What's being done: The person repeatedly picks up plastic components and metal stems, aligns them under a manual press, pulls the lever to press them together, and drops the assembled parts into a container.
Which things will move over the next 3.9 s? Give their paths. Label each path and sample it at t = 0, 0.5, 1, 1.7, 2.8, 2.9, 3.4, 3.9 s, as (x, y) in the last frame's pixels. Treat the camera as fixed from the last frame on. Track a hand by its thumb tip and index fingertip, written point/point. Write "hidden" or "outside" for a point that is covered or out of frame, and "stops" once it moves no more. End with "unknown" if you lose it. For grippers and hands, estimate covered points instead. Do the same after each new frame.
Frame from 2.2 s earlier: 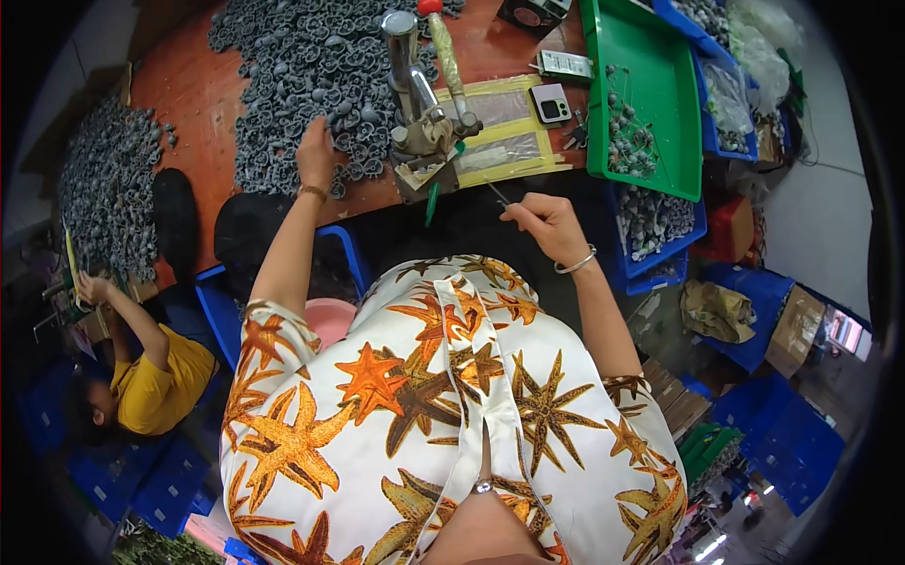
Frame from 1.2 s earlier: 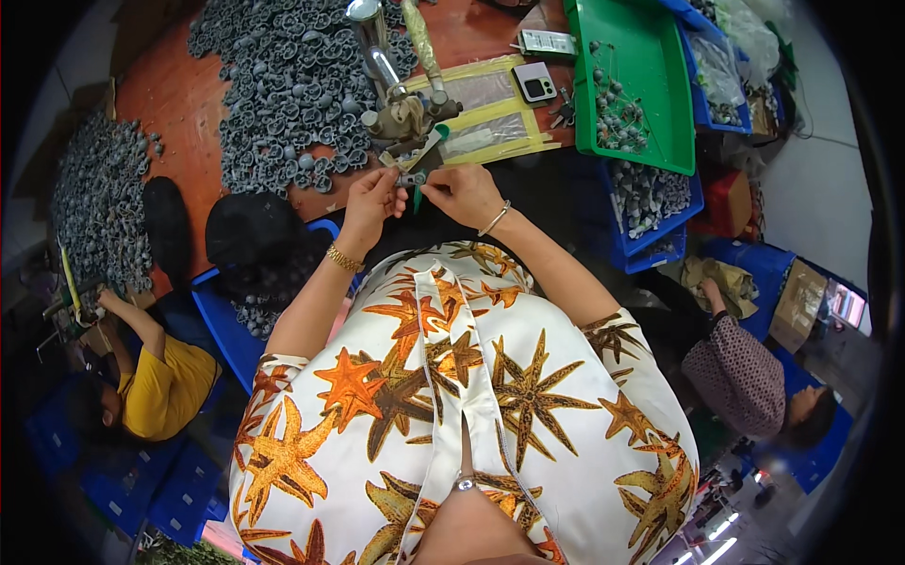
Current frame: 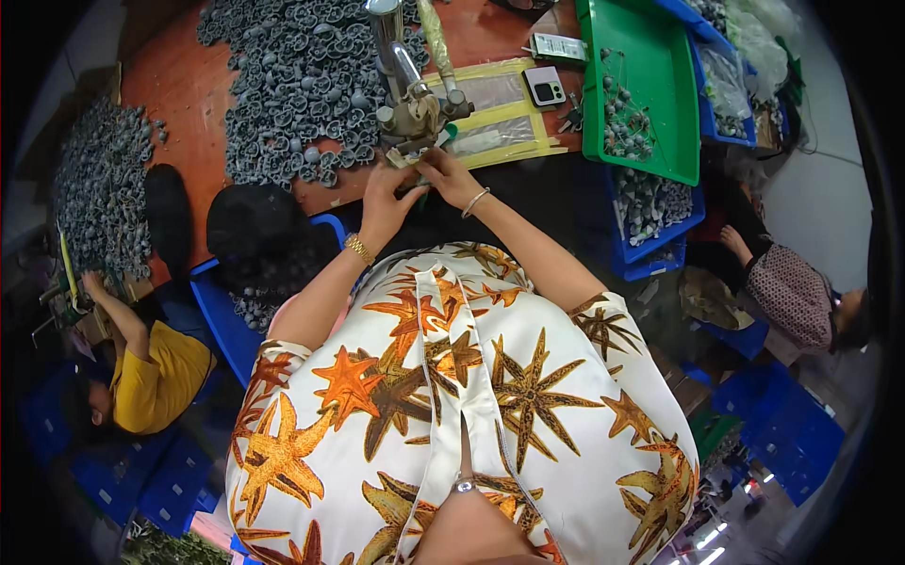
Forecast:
metal stem with grey ball: (413, 164) (411, 158) (413, 157) (412, 185) hidden hidden hidden hidden
metal stem with grey ball: hidden hidden hidden hidden (647, 123) (598, 154) (527, 165) (510, 180)
left hand: (413, 183)/(405, 163) (409, 162)/(403, 155) (408, 159)/(401, 161) (383, 185)/(391, 195) (323, 129)/(322, 113) (335, 135)/(331, 125) (421, 156)/(407, 159) (339, 130)/(332, 123)
right hand: (423, 163)/(424, 162) (420, 157)/(426, 161) (474, 17)/(447, 27) (608, 105)/(608, 99) (663, 140)/(652, 132) (617, 152)/(607, 145) (534, 164)/(523, 161) (511, 190)/(514, 209)

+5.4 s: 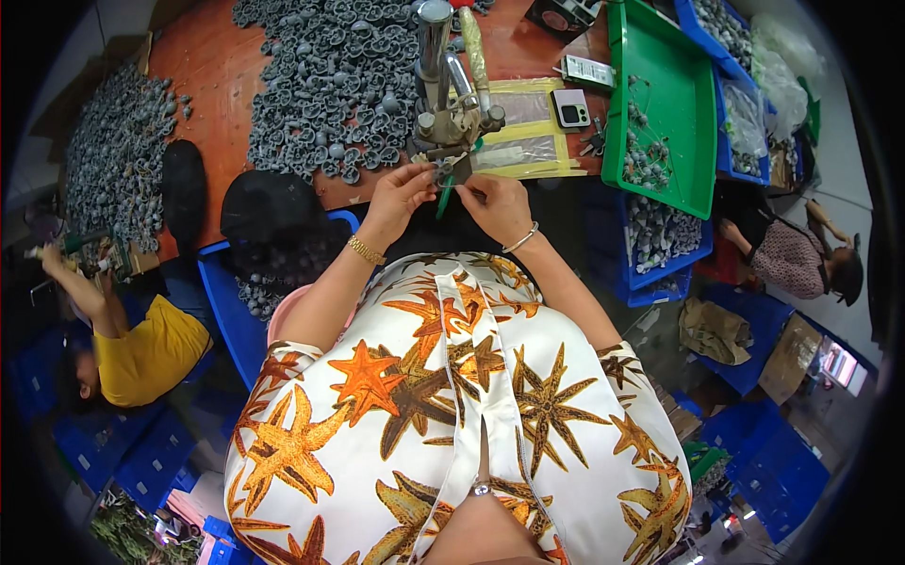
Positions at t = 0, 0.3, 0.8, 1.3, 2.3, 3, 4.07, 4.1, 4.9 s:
press lever with red knob: (474, 49) (474, 49) (474, 49) (474, 49) (474, 49) (474, 49) (515, 169) (515, 156) (469, 47)
metal stem with grey ball: (458, 185) (460, 172) (465, 195) (422, 183) (441, 166) (451, 182) (438, 173) (438, 175) hidden
grey plastic cap: (437, 172) (436, 171) (453, 183) hidden hidden hidden hidden hidden hidden
left hand: (429, 177)/(438, 173) (434, 183)/(437, 171) (442, 191)/(446, 180) (375, 177)/(376, 166) (434, 168)/(426, 164) (438, 164)/(435, 158) (425, 170)/(420, 171) (430, 178)/(426, 179) (352, 192)/(333, 171)
right hand: (462, 192)/(474, 196) (472, 182)/(480, 188) (465, 186)/(465, 198) (460, 177)/(461, 181) (449, 166)/(456, 169) (451, 169)/(460, 176) (549, 202)/(536, 205) (580, 176)/(555, 175) (695, 188)/(715, 187)

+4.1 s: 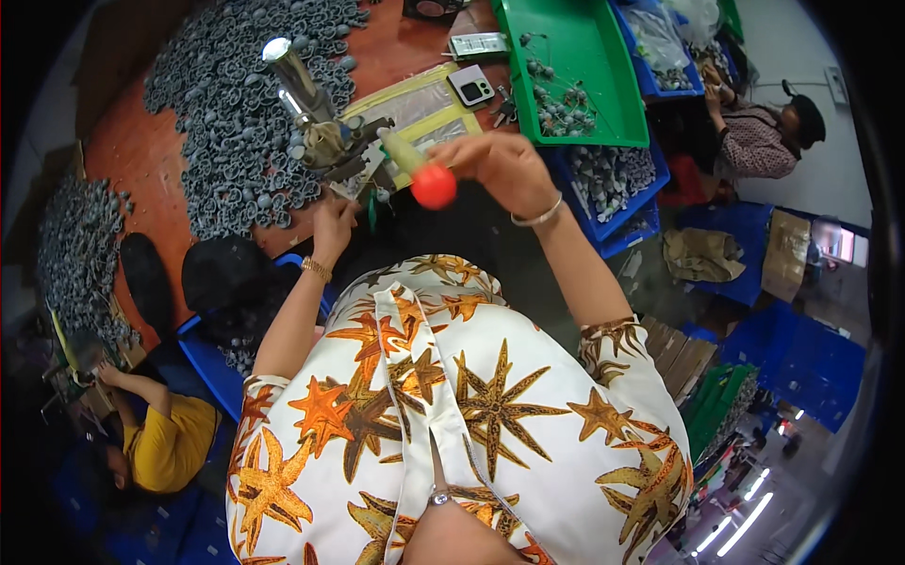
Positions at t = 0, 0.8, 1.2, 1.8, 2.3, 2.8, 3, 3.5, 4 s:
press lever with red knob: (410, 160) (346, 69) stops
metal stem with grey ball: hidden hidden hidden (603, 82) (585, 78) (495, 176) (467, 198) (410, 239) (368, 214)
grey plastic cap: hidden hidden hidden hidden hidden hidden hidden (303, 208) (329, 203)
left hand: (361, 204)/(359, 205) (296, 239)/(272, 224) (308, 219)/(297, 205) (272, 204)/(270, 196) (363, 193)/(353, 192) (295, 199)/(292, 187) (279, 190)/(280, 180) (297, 208)/(295, 199) (333, 211)/(326, 195)
right hand: (484, 156)/(462, 164) (634, 129)/(654, 120) (593, 114)/(596, 111) (609, 65)/(609, 61) (588, 86)/(594, 83) (543, 186)/(530, 185) (505, 204)/(490, 193) (417, 233)/(400, 230) (372, 228)/(401, 240)

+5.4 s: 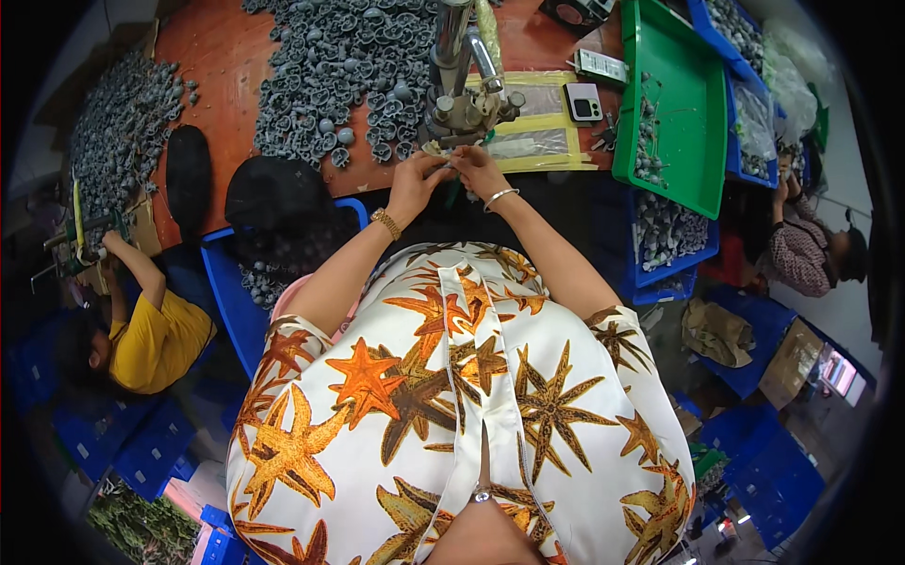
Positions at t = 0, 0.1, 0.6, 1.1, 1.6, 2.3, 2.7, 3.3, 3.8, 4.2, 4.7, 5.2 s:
press lever with red knob: (488, 31) (488, 31) (488, 31) (488, 31) (502, 180) (485, 40) stops
metal stem with grey ball: (461, 175) (462, 173) (446, 153) (453, 164) (444, 165) (153, 184) hidden hidden hidden hidden hidden hidden
metal stem with grey ball: hidden hidden hidden hidden hidden hidden (701, 136) (598, 141) (547, 186) (502, 207) (447, 180) (448, 180)
grey plastic cap: hidden hidden hidden hidden hidden hidden hidden hidden hidden (320, 122) (399, 155) (426, 166)
left hand: (450, 173)/(446, 160) (453, 168)/(447, 158) (447, 154)/(436, 152) (448, 153)/(442, 148) (437, 151)/(426, 146) (181, 168)/(179, 168) (351, 161)/(344, 147) (448, 160)/(437, 149) (335, 115)/(322, 115) (330, 115)/(323, 115) (389, 148)/(390, 139) (418, 170)/(422, 158)
right hand: (456, 159)/(457, 163) (457, 152)/(459, 157) (457, 157)/(462, 159) (512, 46)/(494, 46) (491, 248)/(504, 248) (662, 142)/(664, 145) (747, 149)/(740, 140) (593, 152)/(585, 143) (575, 182)/(564, 181) (520, 221)/(505, 211) (469, 195)/(468, 196) (461, 191)/(471, 199)

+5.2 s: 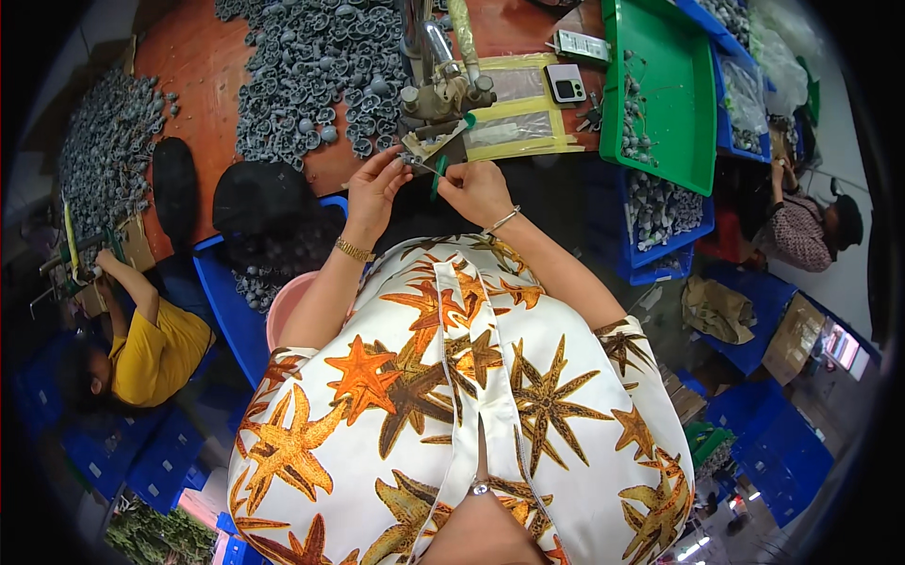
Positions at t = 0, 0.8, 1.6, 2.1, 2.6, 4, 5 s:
press lever with red knob: (462, 28) (462, 28) (462, 28) (493, 170) (466, 24) stops
metal stem with grey ball: hidden hidden hidden hidden hidden (696, 133) (572, 153)
left hand: (399, 163)/(403, 151) (406, 166)/(394, 146) (425, 146)/(420, 146) (420, 147)/(412, 145) (389, 177)/(403, 184) (312, 118)/(302, 105) (439, 150)/(433, 139)
right hand: (444, 182)/(455, 188) (446, 155)/(452, 157) (477, 80)/(471, 75) (495, 222)/(500, 233) (637, 105)/(632, 101) (745, 138)/(731, 125) (591, 140)/(574, 140)

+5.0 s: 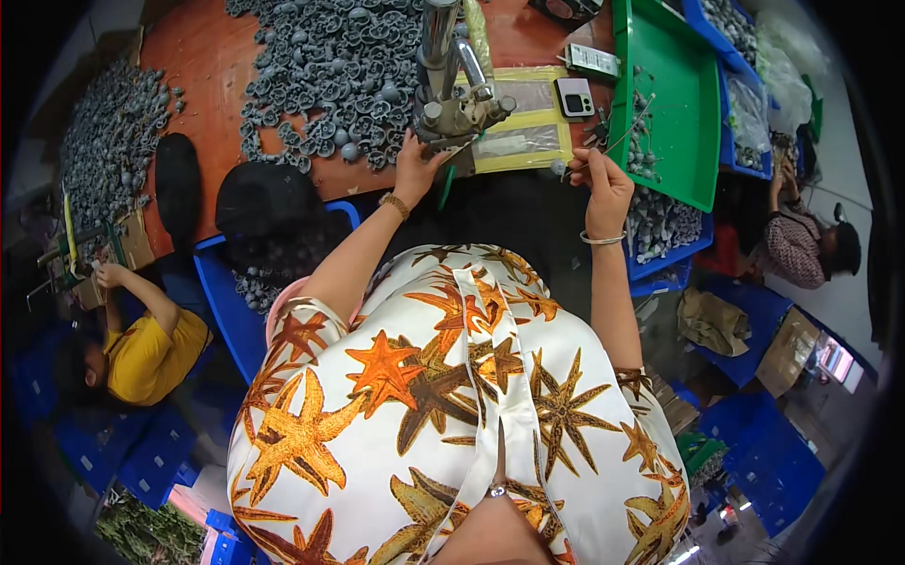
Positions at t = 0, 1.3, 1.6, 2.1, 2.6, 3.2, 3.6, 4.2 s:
press lever with red knob: (477, 35) (477, 35) (477, 35) (477, 35) (477, 35) (477, 35) (477, 35) (522, 87)
metal stem with grey ball: (577, 165) (449, 177) (445, 182) (458, 179) (441, 167) (437, 155) (446, 164) (442, 163)
grey plastic cap: hidden (417, 166) (430, 173) (454, 175) hidden hidden hidden hidden
left hand: (443, 156)/(437, 145) (406, 161)/(410, 161) (419, 166)/(421, 165) (444, 177)/(452, 173) (430, 171)/(421, 163) (430, 156)/(424, 151) (438, 154)/(429, 150) (430, 153)/(434, 145)
right hand: (597, 154)/(579, 152) (462, 187)/(473, 195) (459, 190)/(468, 196) (463, 177)/(462, 191) (450, 162)/(451, 161) (446, 157)/(454, 158) (493, 121)/(488, 121) (568, 60)/(539, 83)

